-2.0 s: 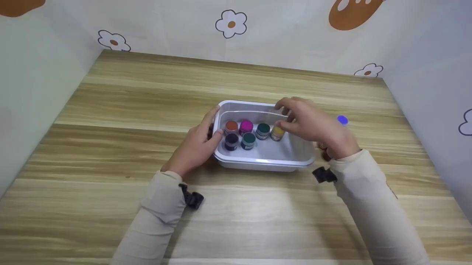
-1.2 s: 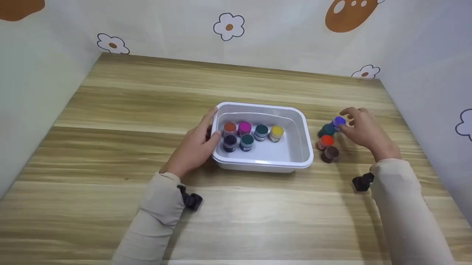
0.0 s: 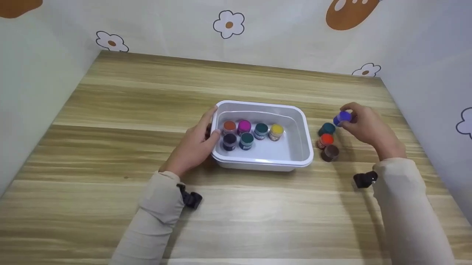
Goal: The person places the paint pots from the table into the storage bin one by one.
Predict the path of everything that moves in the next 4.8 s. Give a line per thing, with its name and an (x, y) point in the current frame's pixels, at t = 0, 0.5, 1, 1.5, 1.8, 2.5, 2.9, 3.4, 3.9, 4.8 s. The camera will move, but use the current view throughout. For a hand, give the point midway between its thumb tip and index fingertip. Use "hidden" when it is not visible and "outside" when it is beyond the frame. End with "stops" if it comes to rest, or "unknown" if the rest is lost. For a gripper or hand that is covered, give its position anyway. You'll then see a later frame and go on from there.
blue paint pot: (342, 119) (322, 113) (290, 122) (269, 136) (264, 141) stops
right hand: (337, 120) (317, 115) (287, 126) (264, 142) (258, 144) (257, 144) (258, 142) (296, 115) (328, 126) (329, 129)

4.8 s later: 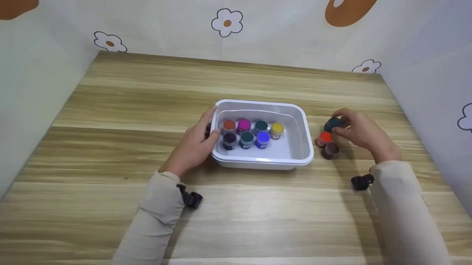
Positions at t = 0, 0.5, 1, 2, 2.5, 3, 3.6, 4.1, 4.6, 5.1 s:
dark teal paint pot: (333, 124) (323, 114) (289, 124) (276, 141) stops
bright red paint pot: (324, 139) (324, 139) (324, 139) (324, 139) (324, 139) (324, 139) (324, 139) (323, 139) (325, 135) (312, 127)
right hand: (330, 127) (321, 115) (288, 127) (273, 142) (274, 140) (293, 118) (320, 135) (318, 142) (322, 137) (306, 130)

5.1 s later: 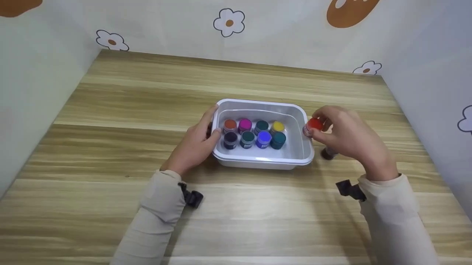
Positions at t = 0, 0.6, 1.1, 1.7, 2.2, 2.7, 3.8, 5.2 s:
bright red paint pot: (313, 127) (257, 138) (235, 146) (231, 149) stops
dark brown paint pot: (328, 153) (328, 153) (328, 153) (328, 153) (328, 153) (328, 153) (328, 153) (346, 133)
right hand: (307, 130) (252, 140) (229, 149) (226, 151) (225, 152) (231, 145) (326, 143) (336, 138)

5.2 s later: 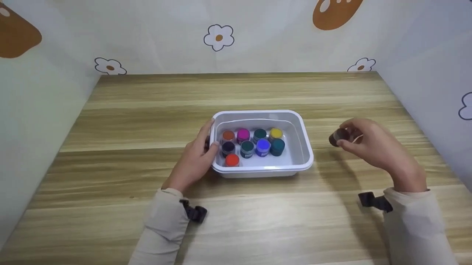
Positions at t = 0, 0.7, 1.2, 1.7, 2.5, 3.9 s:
dark brown paint pot: (339, 137) (278, 141) (255, 155) (251, 157) stops
right hand: (335, 140) (273, 146) (250, 159) (246, 162) stops

